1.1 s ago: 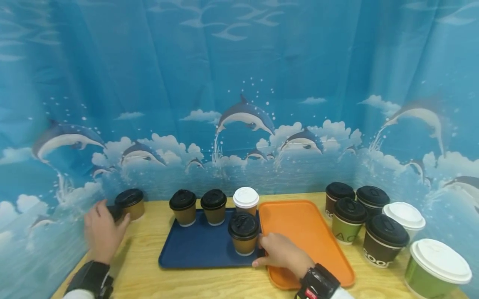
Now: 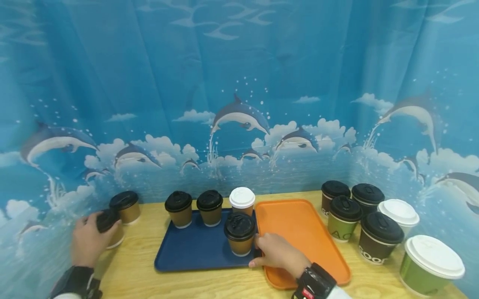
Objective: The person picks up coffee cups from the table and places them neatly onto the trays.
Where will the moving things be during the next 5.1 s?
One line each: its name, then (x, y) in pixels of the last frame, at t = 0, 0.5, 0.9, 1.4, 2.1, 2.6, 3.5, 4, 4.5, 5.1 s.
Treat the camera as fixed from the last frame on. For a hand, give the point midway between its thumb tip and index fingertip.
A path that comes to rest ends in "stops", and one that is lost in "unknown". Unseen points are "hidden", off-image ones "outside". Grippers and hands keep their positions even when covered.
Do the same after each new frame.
brown paper cup with black lid: (111, 228) (136, 224) (185, 226) (209, 234) (205, 235) (204, 237) stops
left hand: (107, 220) (137, 217) (187, 219) (213, 226) (209, 227) (208, 230) (208, 229) (195, 216) (156, 201) (120, 199)

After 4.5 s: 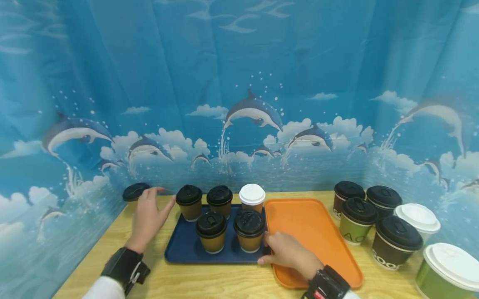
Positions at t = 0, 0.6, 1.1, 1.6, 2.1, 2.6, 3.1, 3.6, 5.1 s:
brown paper cup with black lid: (135, 197) (140, 197) (140, 198) (140, 197) (144, 202) (163, 210) (178, 227) (179, 229) (179, 236)
left hand: (167, 195) (133, 191) (131, 195) (134, 192) (139, 193) (161, 202) (178, 217) (180, 221) (180, 226)

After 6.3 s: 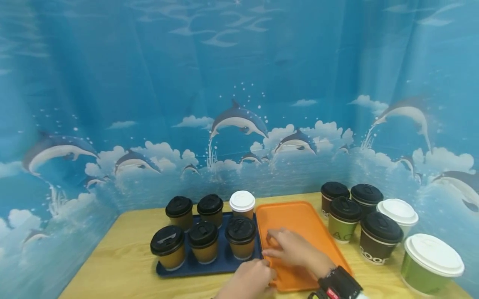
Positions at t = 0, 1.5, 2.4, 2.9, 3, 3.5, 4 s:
green paper cup with black lid: (344, 219) (341, 219) (317, 207) (278, 199) (275, 199) (267, 200) (266, 202)
right hand: (265, 249) (336, 206) (314, 194) (275, 189) (272, 188) (263, 189) (262, 191)

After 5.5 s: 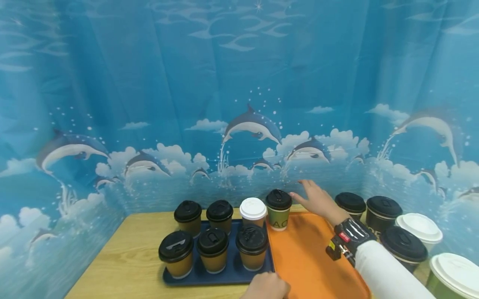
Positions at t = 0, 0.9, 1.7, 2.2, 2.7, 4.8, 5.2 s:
dark brown lettered cup with black lid: (350, 208) (348, 212) (339, 210) (319, 206) (312, 210) stops
right hand: (294, 188) (346, 200) (334, 195) (318, 192) (311, 198) unknown

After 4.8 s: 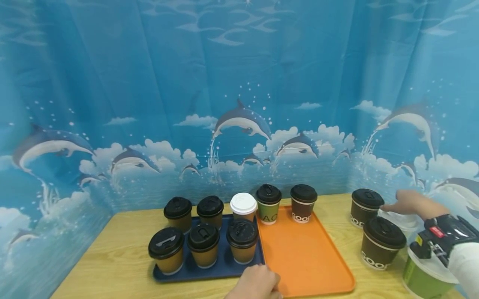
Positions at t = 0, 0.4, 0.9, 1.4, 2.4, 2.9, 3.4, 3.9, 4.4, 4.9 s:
white paper cup with white lid: (400, 223) (402, 219) (403, 215) (404, 210) (314, 191) (281, 215) (274, 227) stops

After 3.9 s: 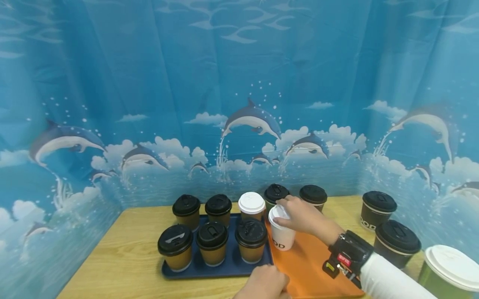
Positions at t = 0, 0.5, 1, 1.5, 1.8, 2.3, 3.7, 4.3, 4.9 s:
green paper cup with white lid: (451, 274) (451, 274) (451, 274) (451, 274) (451, 274) (455, 278) (434, 288) (378, 275) (320, 256)
left hand: (284, 298) (284, 298) (284, 298) (285, 298) (285, 298) outside outside (283, 298) (274, 295)
right hand: (274, 212) (275, 210) (296, 207) (355, 200) (397, 221) (431, 249) (405, 264) (346, 247) (300, 238)

